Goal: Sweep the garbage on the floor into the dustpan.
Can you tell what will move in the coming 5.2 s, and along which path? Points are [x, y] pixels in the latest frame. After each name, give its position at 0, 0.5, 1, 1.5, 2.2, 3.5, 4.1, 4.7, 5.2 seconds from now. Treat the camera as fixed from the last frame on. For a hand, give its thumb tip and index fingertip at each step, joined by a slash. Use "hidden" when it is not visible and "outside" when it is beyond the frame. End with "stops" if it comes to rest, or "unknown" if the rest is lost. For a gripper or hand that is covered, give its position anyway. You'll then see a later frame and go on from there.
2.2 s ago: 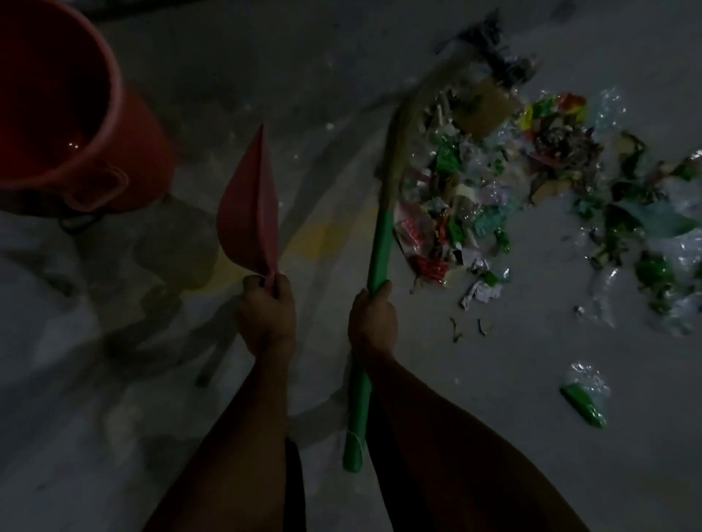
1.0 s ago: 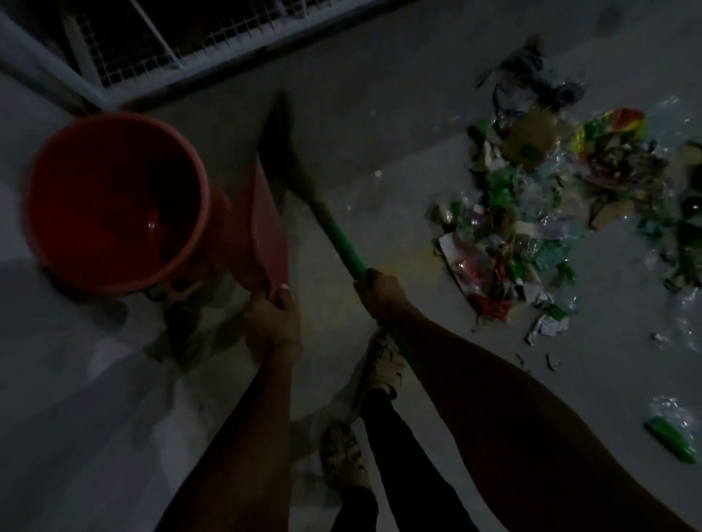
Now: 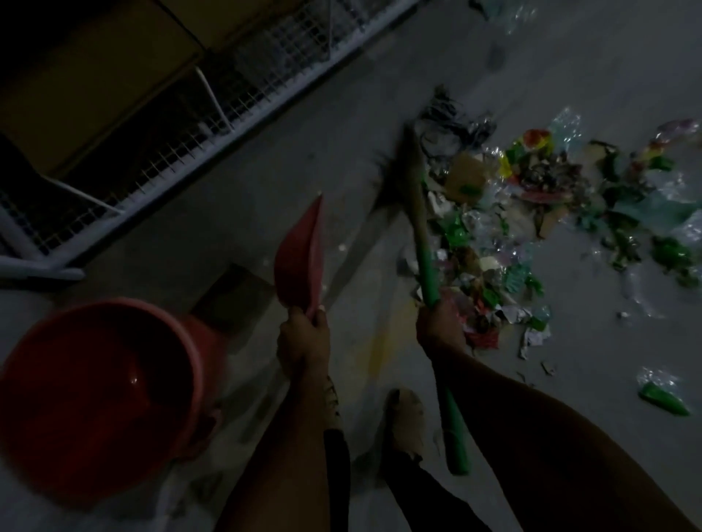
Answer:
red plastic dustpan: [301, 261] [320, 133] [389, 113] [388, 113] [390, 123] outside outside outside outside
grass broom with green handle: [430, 285] [421, 161] [469, 186] [441, 199] [453, 237] [539, 12] outside [566, 25] [533, 78]
pile of plastic and paper scraps: [516, 219] [530, 209] [544, 218] [557, 229] [549, 237] [584, 201] stops
brown cardboard piece: [466, 178] [466, 178] [494, 198] [515, 220] stops
left hand: [319, 307]/[305, 316] [326, 188]/[314, 196] [382, 158]/[367, 167] [374, 156]/[358, 162] [373, 169]/[359, 173] outside outside outside outside
right hand: [425, 307]/[434, 310] [413, 181]/[415, 194] [453, 198]/[444, 206] [427, 205]/[422, 222] [440, 248]/[433, 262] [525, 19]/[521, 30] outside [554, 21]/[543, 33] [522, 71]/[507, 82]

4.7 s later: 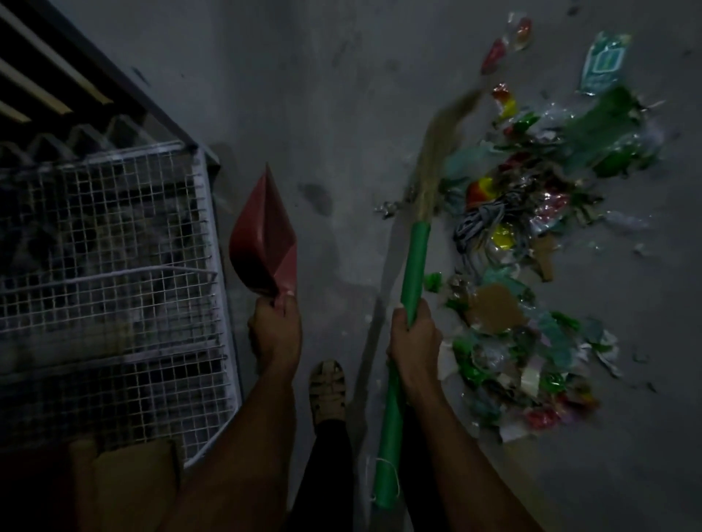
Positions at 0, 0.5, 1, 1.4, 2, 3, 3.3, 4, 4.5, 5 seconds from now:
red plastic dustpan: [264, 239] [316, 241] [391, 249] [489, 169] [393, 38] outside outside outside outside outside
grass broom with green handle: [412, 285] [433, 330] [511, 373] [650, 294] [539, 74] outside [499, 11] [435, 80] [478, 89] [489, 143]
pile of plastic and paper scraps: [526, 252] [533, 260] [574, 261] [621, 261] [588, 170] [625, 19] [604, 36] [580, 79] [626, 97] [636, 135]
left hand: [285, 292]/[280, 303] [323, 302]/[313, 310] [394, 312]/[377, 321] [476, 245]/[451, 257] [383, 99]/[368, 118] outside outside outside outside/[391, 11] [452, 5]/[430, 14]
right hand: [404, 305]/[402, 309] [423, 345]/[419, 357] [498, 385]/[495, 382] [613, 315]/[606, 321] [516, 87]/[505, 101] outside [482, 13]/[476, 33] [417, 86]/[417, 104] [459, 86]/[454, 102] [485, 134]/[464, 138]

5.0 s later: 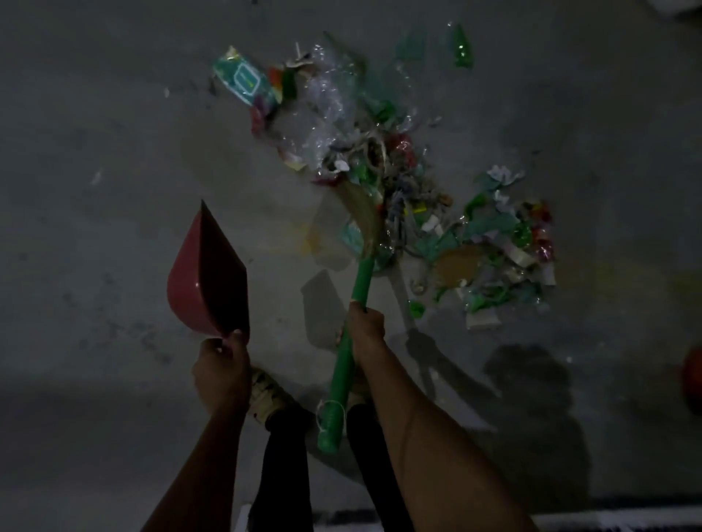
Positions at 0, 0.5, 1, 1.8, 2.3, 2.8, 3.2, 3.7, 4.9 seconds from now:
red plastic dustpan: [208, 276] [288, 229] [298, 229] [47, 173] [16, 106] outside outside outside outside
grass broom with green handle: [359, 298] [449, 314] [430, 309] [210, 170] [204, 151] [92, 123] [166, 139] [106, 17] [274, 83]
pile of plastic and paper scraps: [400, 186] [470, 185] [491, 186] [384, 155] [349, 113] [338, 103] [338, 103] [308, 28] [427, 85]
teal wipes packet: [245, 78] [245, 78] [245, 78] [245, 78] [284, 91] [288, 84] [288, 84] [306, 92] [384, 169]
left hand: [234, 331]/[227, 345] [293, 292]/[279, 300] [304, 290]/[287, 300] [76, 239]/[75, 256] [35, 165]/[36, 184] [9, 156]/[11, 179] outside outside outside
right hand: [351, 302]/[345, 318] [439, 321]/[431, 329] [412, 322]/[411, 320] [202, 194]/[201, 202] [189, 166]/[191, 181] [79, 147]/[91, 151] [145, 158]/[151, 173] [45, 42]/[106, 56] [245, 81]/[250, 89]

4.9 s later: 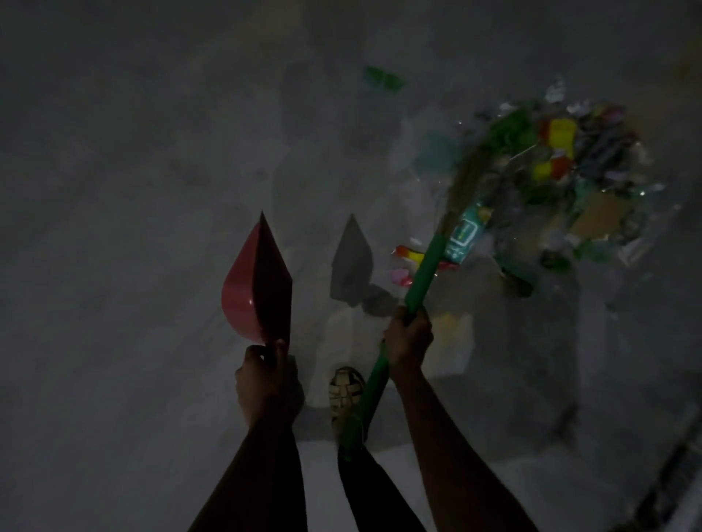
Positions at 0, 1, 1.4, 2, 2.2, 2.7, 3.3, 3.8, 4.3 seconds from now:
red plastic dustpan: [258, 285] [363, 275] [443, 342] [497, 346] [487, 322] [546, 244] [581, 227] [562, 159] [511, 114]
grass broom with green handle: [420, 285] [453, 364] [529, 405] [571, 424] [566, 410] [535, 358] [533, 350] [450, 266] [459, 207]
pile of plastic and paper scraps: [548, 181] [588, 202] [621, 235] [656, 244] [653, 223] [549, 179] [549, 179] [549, 179] [620, 104]
teal wipes packet: [466, 231] [526, 244] [526, 244] [591, 260] [589, 263] [580, 260] [580, 260] [580, 260] [657, 166]
left hand: [279, 339]/[272, 354] [352, 329]/[336, 337] [434, 398]/[413, 401] [472, 398]/[453, 397] [459, 369]/[440, 369] [504, 275]/[483, 267] [535, 232]/[508, 228] [513, 148]/[491, 149] [465, 109]/[449, 108]
right hand: [402, 307]/[402, 306] [437, 396]/[432, 401] [521, 446]/[522, 446] [545, 446]/[543, 449] [533, 428]/[525, 433] [505, 350]/[508, 364] [509, 335]/[499, 346] [438, 253]/[429, 254] [431, 190]/[437, 210]

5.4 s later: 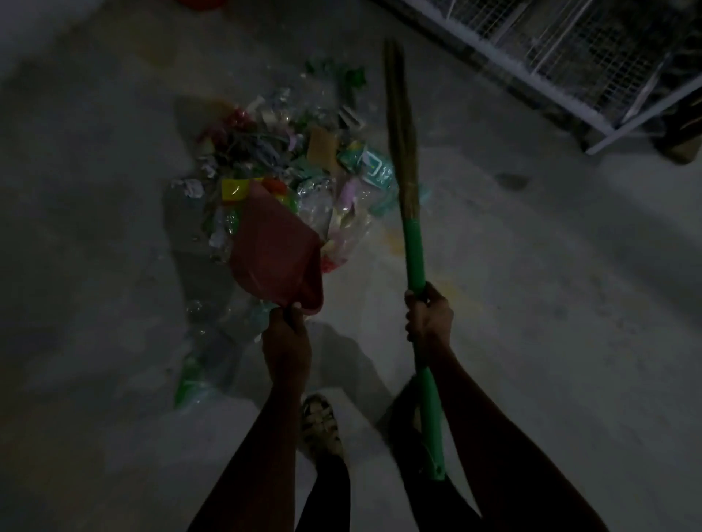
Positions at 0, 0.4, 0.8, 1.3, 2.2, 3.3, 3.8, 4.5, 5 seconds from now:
red plastic dustpan: [275, 252] [320, 255] [381, 199] [369, 140] [354, 91] [329, 161] [319, 315] [277, 476] outside
grass broom with green handle: [415, 261] [433, 251] [480, 199] [448, 111] [437, 56] [417, 93] [389, 236] [386, 358] [301, 476]
pile of plastic and paper scraps: [285, 176] [328, 162] [365, 128] [332, 132] [351, 52] [330, 99] [329, 163] [290, 252] [267, 307]
teal wipes packet: [369, 166] [384, 153] [334, 104] [305, 122] stops
green and clear plastic wrapper: [190, 383] [190, 383] [190, 383] [190, 383] [190, 383] [190, 383] [190, 383] [190, 383] [189, 398]
left hand: [293, 305]/[292, 318] [348, 293]/[340, 312] [411, 234]/[402, 250] [395, 172]/[396, 184] [389, 107]/[390, 129] [372, 179]/[377, 199] [366, 327]/[371, 342] [325, 489]/[336, 493] outside
right hand: [411, 291]/[416, 282] [429, 267]/[430, 274] [486, 214]/[487, 209] [448, 119]/[448, 127] [458, 77]/[453, 75] [431, 115]/[429, 107] [405, 258]/[413, 255] [402, 369]/[417, 371] [314, 488]/[330, 486]

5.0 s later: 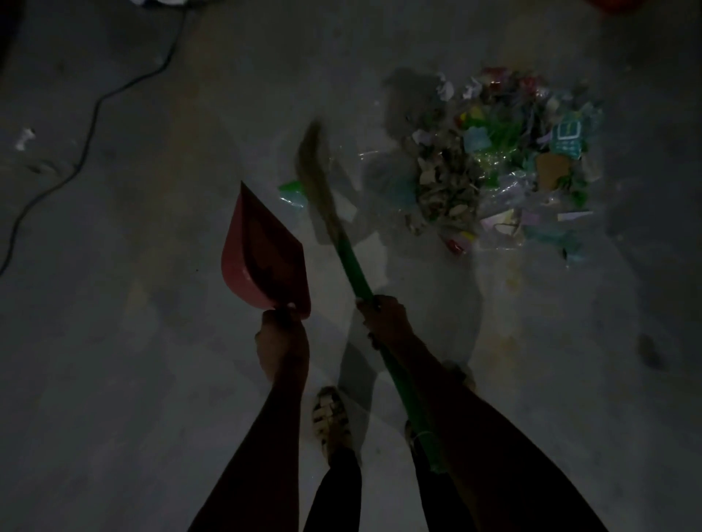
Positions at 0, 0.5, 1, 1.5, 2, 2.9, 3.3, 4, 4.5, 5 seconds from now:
red plastic dustpan: [265, 258] [239, 265] [301, 179] [325, 131] [286, 31] outside outside outside outside outside
grass broom with green handle: [360, 285] [394, 256] [385, 226] [431, 160] [376, 99] [464, 8] outside [540, 13] [467, 76] [444, 22]
pile of plastic and paper scraps: [505, 159] [487, 151] [505, 127] [502, 123] [491, 108] [500, 146] [502, 161] [502, 161] [502, 161] [510, 157]
green and clear plastic wrapper: [292, 193] [389, 135] [478, 82] [478, 82] [478, 82] [478, 82] [478, 82] [478, 82] [478, 82] hidden
left hand: [287, 305]/[284, 320] [260, 309]/[256, 325] [313, 217]/[309, 236] [327, 169]/[321, 185] [275, 74]/[264, 91] outside outside outside outside outside
right hand: [360, 300]/[363, 314] [387, 267]/[386, 282] [383, 238]/[392, 251] [421, 179]/[421, 190] [363, 107]/[357, 124] [432, 18]/[426, 34] outside outside/[509, 28] [458, 54]/[454, 78] [443, 7]/[443, 14]

